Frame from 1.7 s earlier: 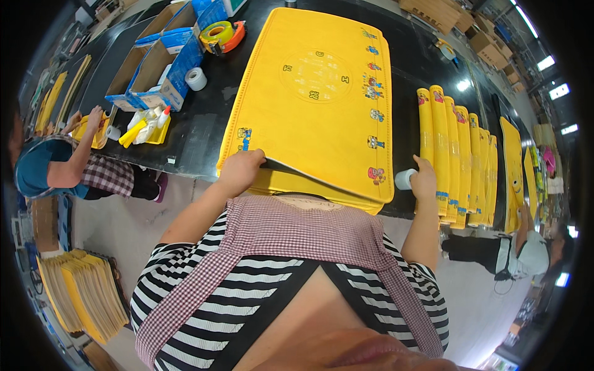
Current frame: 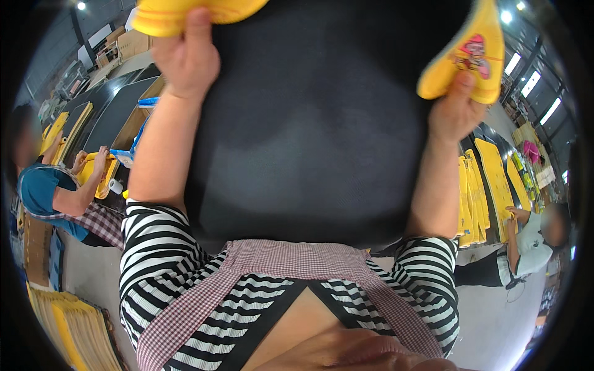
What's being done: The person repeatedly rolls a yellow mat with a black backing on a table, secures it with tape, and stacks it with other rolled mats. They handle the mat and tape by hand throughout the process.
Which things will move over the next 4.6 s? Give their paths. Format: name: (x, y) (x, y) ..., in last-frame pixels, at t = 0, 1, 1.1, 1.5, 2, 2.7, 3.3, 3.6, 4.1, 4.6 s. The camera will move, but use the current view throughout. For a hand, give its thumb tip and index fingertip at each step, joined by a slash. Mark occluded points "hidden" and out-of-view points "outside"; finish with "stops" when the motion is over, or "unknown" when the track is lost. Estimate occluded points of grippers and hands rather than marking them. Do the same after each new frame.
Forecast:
yellow mat with black backing: (311, 116) (296, 158) (293, 160) (296, 168) (299, 164) (300, 174) (297, 186) (300, 182) stops
left hand: (187, 14)/outside (234, 203)/(230, 193) (234, 206)/(232, 196) (252, 213)/(246, 202) (253, 207)/(253, 189) (287, 215)/(291, 200) (283, 226)/(288, 221) (285, 214)/(285, 213) (264, 218)/(270, 211) (265, 208)/(257, 207)
right hand: (471, 71)/(476, 53) (363, 209)/(374, 201) (362, 214)/(372, 202) (377, 225)/(374, 212) (375, 217)/(373, 204) (325, 217)/(323, 203) (323, 230)/(320, 224) (324, 221)/(324, 219) (343, 229)/(328, 219) (339, 218)/(338, 213)

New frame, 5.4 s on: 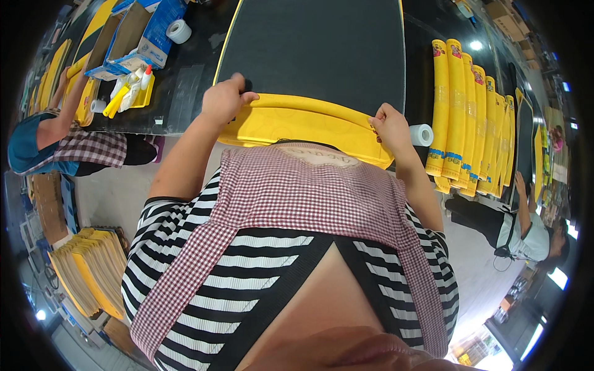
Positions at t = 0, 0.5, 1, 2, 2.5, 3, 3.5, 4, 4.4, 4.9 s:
yellow mat with black backing: (314, 63) (315, 62) (314, 53) (321, 21) (323, 18) (303, 84) (310, 67) (322, 33) (325, 22) (306, 93)
left hand: (259, 96)/(239, 93) (255, 95)/(239, 88) (250, 88)/(247, 85) (301, 32)/(296, 15) (292, 41)/(292, 25) (277, 130)/(271, 110) (291, 58)/(294, 49) (319, 42)/(308, 22) (312, 35)/(311, 16) (275, 111)/(273, 88)
right hand: (371, 121)/(379, 123) (371, 127)/(376, 123) (378, 111)/(381, 106) (369, 56)/(371, 47) (358, 55)/(363, 37) (346, 149)/(350, 126) (340, 113)/(341, 84) (349, 58)/(354, 43) (341, 44)/(351, 26) (341, 133)/(348, 103)

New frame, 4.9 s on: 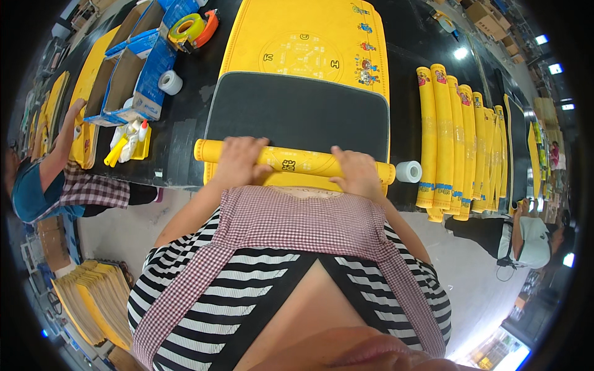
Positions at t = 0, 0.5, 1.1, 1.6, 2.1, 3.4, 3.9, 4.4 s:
yellow mat with black backing: (295, 144) (295, 150) (295, 153) (301, 152) (301, 144) (305, 127) (306, 154) (304, 153)
left hand: (267, 164)/(264, 141) (209, 152)/(199, 143) (211, 156)/(200, 148) (201, 162)/(194, 150) (248, 169)/(252, 153) (285, 140)/(288, 115) (279, 171)/(284, 140) (279, 171)/(288, 142)
right hand: (332, 179)/(336, 150) (382, 180)/(394, 168) (380, 186)/(393, 175) (371, 185)/(387, 175) (375, 169)/(380, 163) (333, 144)/(334, 122) (412, 142)/(414, 134) (424, 162)/(425, 153)

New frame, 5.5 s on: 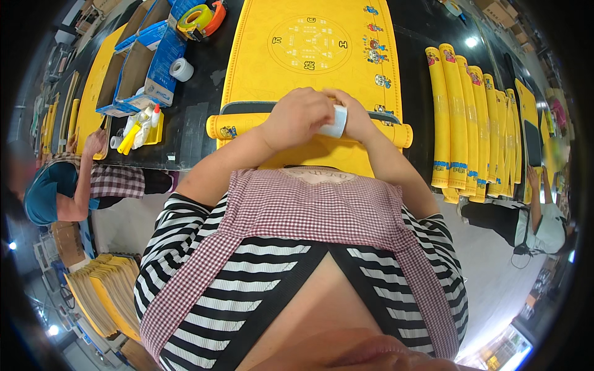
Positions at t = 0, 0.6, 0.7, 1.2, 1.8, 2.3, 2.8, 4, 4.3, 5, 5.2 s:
yellow mat with black backing: (311, 125) (305, 129) (307, 121) (308, 98) (310, 83) (317, 98) (308, 115) (320, 105) (315, 85) (314, 129) (318, 132)
roll of clear tape: (334, 121) (318, 157) (317, 141) (320, 132) (306, 86) (335, 51) (351, 23) (423, 120) stops
left hand: (325, 120)/(329, 115) (307, 98)/(305, 94) (304, 112)/(303, 107) (302, 113)/(304, 84) (294, 91)/(300, 70) (302, 103)/(305, 79) (292, 121)/(298, 101) (298, 92)/(300, 83) (289, 81)/(288, 68) (232, 126)/(222, 119) (234, 129)/(224, 119)
right hand: (323, 112)/(322, 96) (320, 145)/(325, 104) (322, 134)/(323, 97) (313, 128)/(311, 103) (303, 86)/(304, 76) (334, 63)/(331, 60) (351, 38)/(352, 35) (326, 131)/(327, 104) (323, 104)/(327, 77) (391, 134)/(405, 119) (400, 139)/(413, 130)

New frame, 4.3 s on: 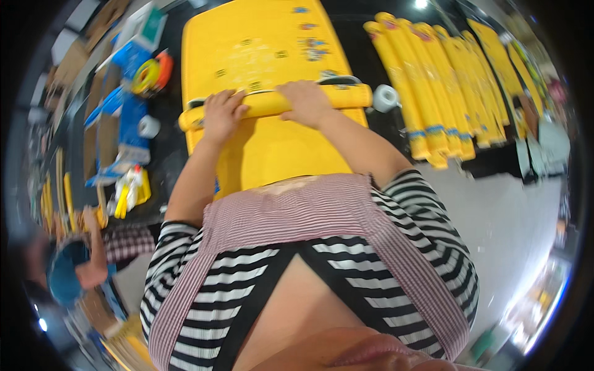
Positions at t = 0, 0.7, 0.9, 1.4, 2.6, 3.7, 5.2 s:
yellow mat with black backing: (271, 102) (281, 144) (286, 146) (278, 154) (285, 160) (274, 157) (284, 156)
left hand: (246, 106)/(242, 93) (207, 162)/(198, 158) (210, 165)/(199, 157) (211, 176)/(196, 167) (213, 183)/(201, 176) (210, 140)/(204, 133) (284, 183)/(284, 149)
right hand: (284, 117)/(281, 90) (358, 125)/(368, 106) (369, 127)/(381, 113) (384, 131)/(381, 119) (386, 135)/(384, 129) (340, 162)/(327, 137) (324, 152)/(321, 129)

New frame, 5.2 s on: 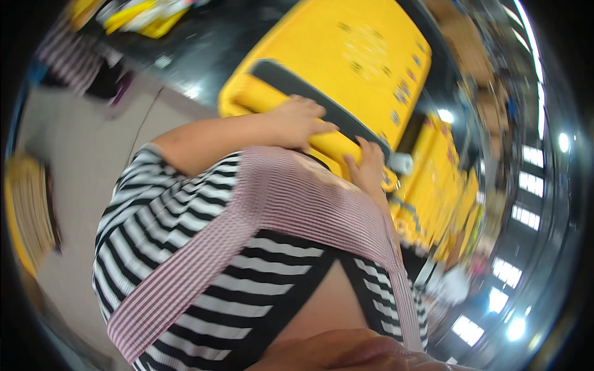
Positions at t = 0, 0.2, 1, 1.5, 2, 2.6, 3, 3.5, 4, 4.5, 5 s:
yellow mat with black backing: (320, 130) (322, 134) (331, 136) (334, 133) (333, 124) (341, 125) (332, 122) (340, 136) (324, 135) (322, 137) (338, 119)
roll of clear tape: (401, 163) (401, 163) (392, 160) (428, 164) (352, 109) (353, 100) (344, 113) (325, 160) (311, 162) (317, 161) (350, 95)
left hand: (307, 150)/(334, 128) (306, 146)/(327, 123) (305, 142)/(324, 117) (318, 145)/(330, 112) (331, 120)/(357, 98) (352, 147)/(361, 145) (388, 130)/(379, 124) (349, 96)/(346, 94) (335, 97)/(333, 86) (329, 131)/(331, 128) (311, 120)/(328, 110)
right hand: (347, 155)/(359, 140) (338, 156)/(354, 148) (401, 160)/(401, 150) (434, 156)/(435, 145) (359, 108)/(354, 106) (359, 97)/(354, 95) (352, 103)/(347, 93) (326, 144)/(384, 125) (313, 154)/(350, 123) (316, 153)/(354, 125) (353, 92)/(351, 82)

